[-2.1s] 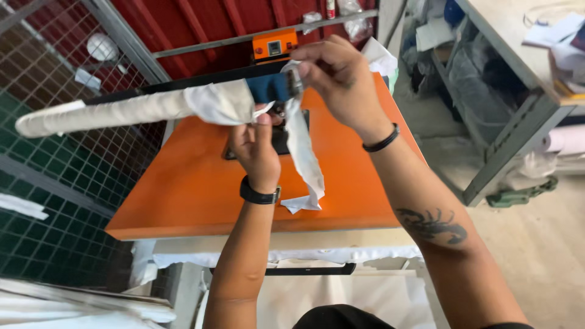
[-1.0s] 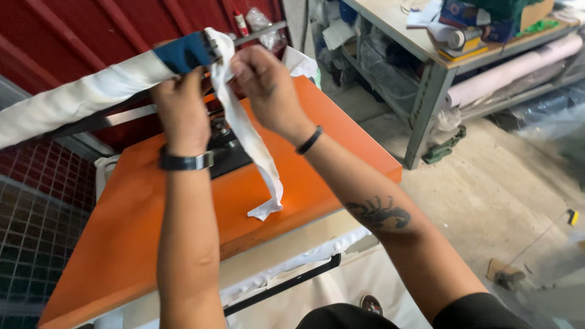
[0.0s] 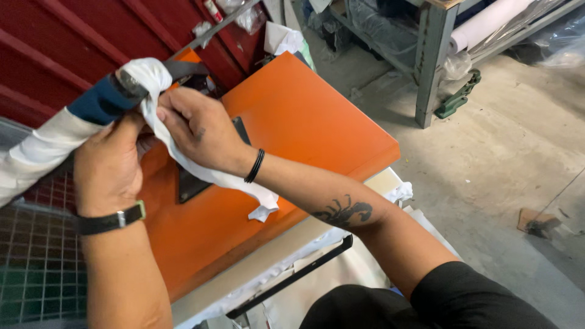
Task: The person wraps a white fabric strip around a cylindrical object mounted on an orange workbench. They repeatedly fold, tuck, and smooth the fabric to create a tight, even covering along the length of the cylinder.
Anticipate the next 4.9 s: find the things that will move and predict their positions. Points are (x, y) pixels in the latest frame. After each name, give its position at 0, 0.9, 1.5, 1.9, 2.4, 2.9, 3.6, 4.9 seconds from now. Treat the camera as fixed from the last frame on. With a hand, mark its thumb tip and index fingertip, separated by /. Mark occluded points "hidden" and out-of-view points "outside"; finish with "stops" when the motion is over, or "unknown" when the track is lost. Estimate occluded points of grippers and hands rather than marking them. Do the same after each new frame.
white fabric strip: (166, 135) (176, 138) (166, 144) (161, 148) (144, 146) (155, 149) (150, 158) (149, 150)
left hand: (135, 103)/(143, 98) (93, 65)/(109, 55) (139, 109)/(147, 109) (96, 98)/(95, 95) (79, 38)/(82, 33) (92, 54)/(91, 39) (122, 116)/(131, 108) (120, 65)/(138, 72)
right hand: (161, 113)/(162, 112) (169, 57)/(186, 73) (169, 117)/(174, 124) (143, 117)/(151, 119) (135, 51)/(126, 49) (153, 79)/(168, 91) (164, 124)/(160, 119) (161, 121)/(156, 119)

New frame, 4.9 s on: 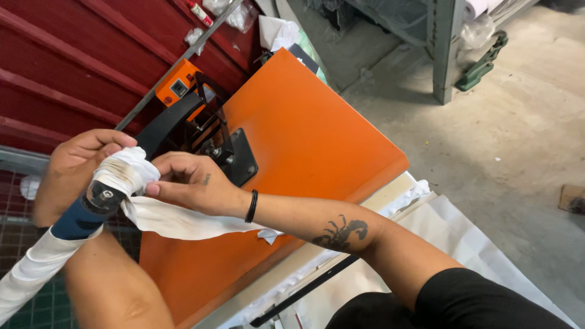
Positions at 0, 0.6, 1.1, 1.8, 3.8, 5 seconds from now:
white fabric strip: (151, 212) (153, 209) (158, 209) (160, 208) (222, 178) (182, 203)
left hand: (117, 146)/(134, 144) (111, 145)/(116, 134) (119, 141)/(127, 141) (103, 181)/(122, 158) (175, 178)/(163, 158) (161, 189)/(131, 184)
right hand: (155, 189)/(152, 185) (154, 148)/(155, 155) (149, 158)/(128, 142) (136, 131)/(146, 138) (220, 59)/(211, 41) (51, 105)/(12, 97)

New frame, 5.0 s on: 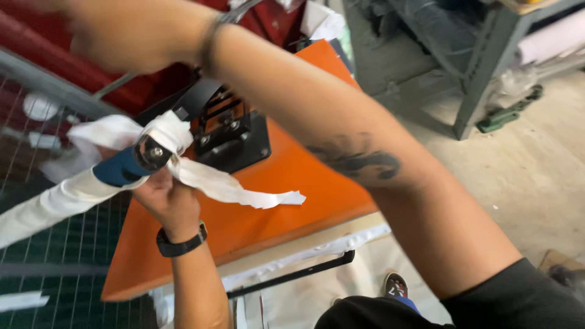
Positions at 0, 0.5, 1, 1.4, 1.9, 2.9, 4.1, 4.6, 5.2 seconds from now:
white fabric strip: (197, 175) (234, 112) (159, 195) (151, 220) (178, 196) (186, 215) (156, 201) (153, 206) (73, 264)
left hand: (179, 156)/(150, 142) (175, 184)/(166, 165) (162, 184)/(166, 177) (163, 215)/(167, 210) (141, 255)/(109, 253) (131, 176)/(74, 162) (175, 168)/(146, 153) (155, 214)/(151, 196) (56, 303)/(45, 294)
right hand: (88, 36)/(48, 15) (221, 81)/(213, 80) unknown

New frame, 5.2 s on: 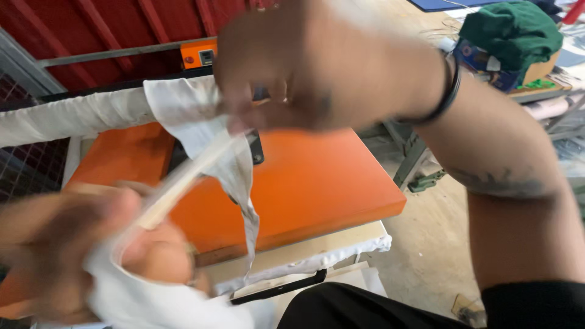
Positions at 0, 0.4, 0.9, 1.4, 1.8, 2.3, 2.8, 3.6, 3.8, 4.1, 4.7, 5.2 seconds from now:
white fabric strip: (187, 174) (166, 111) (264, 167) (203, 137) (189, 93) (203, 107) (219, 124) (315, 134) (307, 128) (272, 133) (301, 134) (313, 124)
left hand: (101, 233)/(94, 218) (85, 201)/(74, 181) (265, 244)/(276, 215) (239, 119)/(236, 93) outside (280, 106)/(272, 93) (300, 115)/(272, 83) (283, 95)/(275, 53) (281, 95)/(274, 44) (263, 106)/(255, 64) (277, 153)/(278, 128) (277, 153)/(269, 118)
right hand: (250, 119)/(256, 99) (290, 115)/(264, 59) (290, 100)/(281, 60) (273, 91)/(273, 53) (233, 24)/(232, 35) unknown

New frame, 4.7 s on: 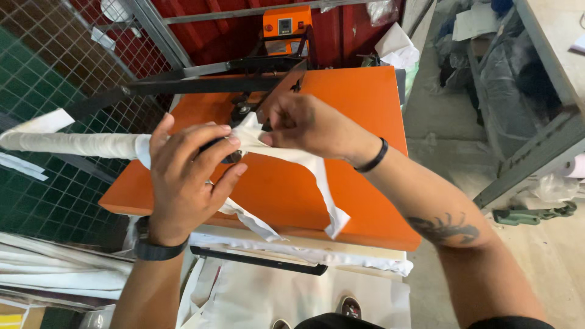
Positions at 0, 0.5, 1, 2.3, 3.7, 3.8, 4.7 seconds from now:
white fabric strip: (274, 148) (287, 141) (259, 178) (226, 126) (224, 110) (224, 114) (336, 224)
left hand: (242, 163)/(235, 142) (245, 162)/(231, 130) (242, 167)/(230, 134) (218, 126)/(196, 116) (210, 137)/(213, 122) (210, 140)/(207, 110) (248, 154)/(249, 124)
right hand: (263, 132)/(271, 130) (293, 118)/(297, 136) (270, 185)/(265, 196) (210, 138)/(218, 101) (243, 82)/(250, 89) (234, 89)/(248, 99) (463, 295)/(395, 265)

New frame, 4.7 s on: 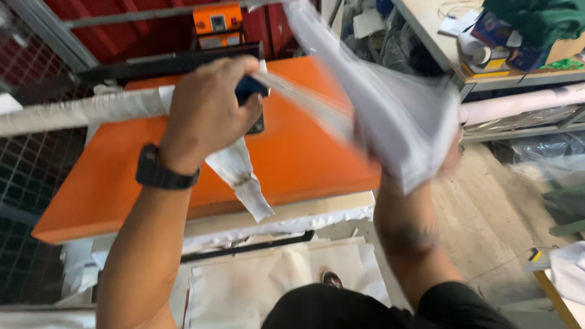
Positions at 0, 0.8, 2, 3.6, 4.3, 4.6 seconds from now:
white fabric strip: (352, 123) (268, 109) (242, 104) (245, 59) (271, 117) (277, 131)
left hand: (252, 95)/(254, 63) (249, 118)/(245, 92) (249, 97)/(230, 92) (250, 83)/(243, 87) (246, 110)/(266, 88) (242, 118)/(253, 88)
right hand: (453, 134)/(408, 127) (277, 98)/(272, 107) (199, 82)/(202, 74) (295, 40)/(295, 39) (282, 119)/(270, 130) (306, 156)/(305, 172)

